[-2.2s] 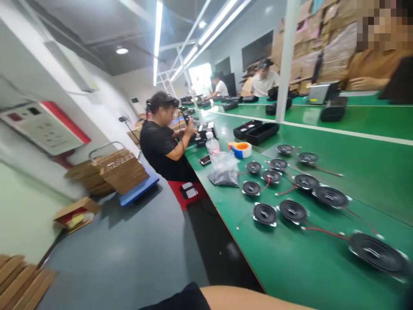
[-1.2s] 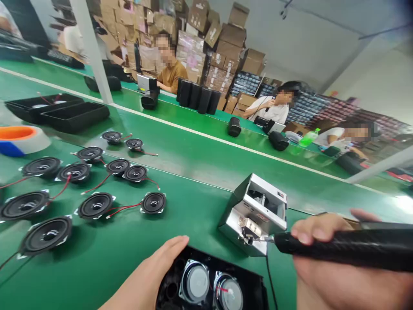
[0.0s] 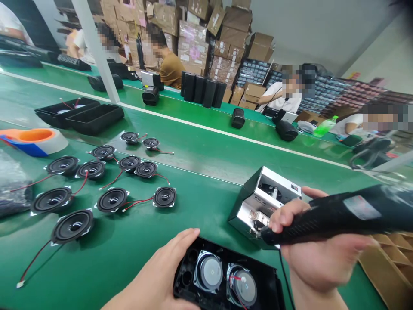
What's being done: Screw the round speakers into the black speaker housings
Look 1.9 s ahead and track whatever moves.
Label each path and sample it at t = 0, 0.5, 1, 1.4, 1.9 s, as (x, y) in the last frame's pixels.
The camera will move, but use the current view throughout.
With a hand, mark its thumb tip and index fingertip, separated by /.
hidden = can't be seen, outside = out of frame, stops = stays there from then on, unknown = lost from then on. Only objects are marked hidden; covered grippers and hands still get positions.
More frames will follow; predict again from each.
black electric screwdriver: (345, 215) (293, 224) (237, 232) (230, 231) (234, 227)
black speaker housing: (227, 279) (224, 284) (217, 283) stops

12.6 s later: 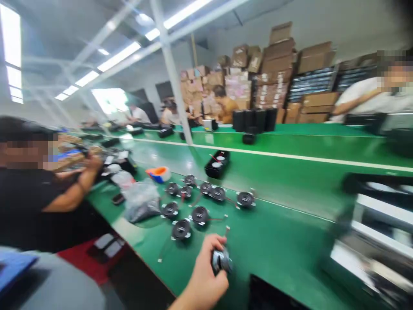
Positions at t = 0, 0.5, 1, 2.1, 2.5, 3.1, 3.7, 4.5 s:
round speaker with red wire: (221, 261) (220, 256) (227, 250) (229, 255) (224, 259) (245, 267) (288, 309) outside
left hand: (222, 273)/(222, 250) (217, 272)/(222, 249) (234, 251)/(239, 254) (233, 256)/(236, 248) (230, 255)/(232, 262) (240, 277)/(251, 273) outside outside

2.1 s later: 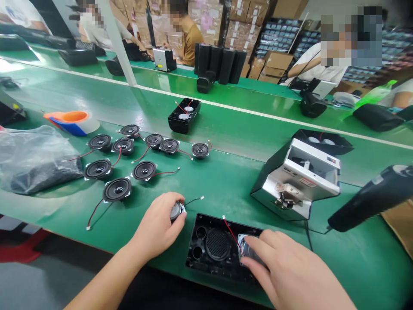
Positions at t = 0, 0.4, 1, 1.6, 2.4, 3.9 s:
round speaker with red wire: (176, 211) (170, 216) (189, 221) (224, 239) stops
left hand: (180, 210)/(184, 203) (177, 211)/(179, 216) (183, 231)/(194, 225) (214, 249)/(234, 257) (213, 250)/(234, 239) (215, 253)/(233, 242)
right hand: (248, 257)/(246, 248) (249, 244)/(247, 256) (264, 262)/(244, 252) (260, 262)/(243, 250) (260, 263)/(243, 248) (261, 264)/(246, 253)

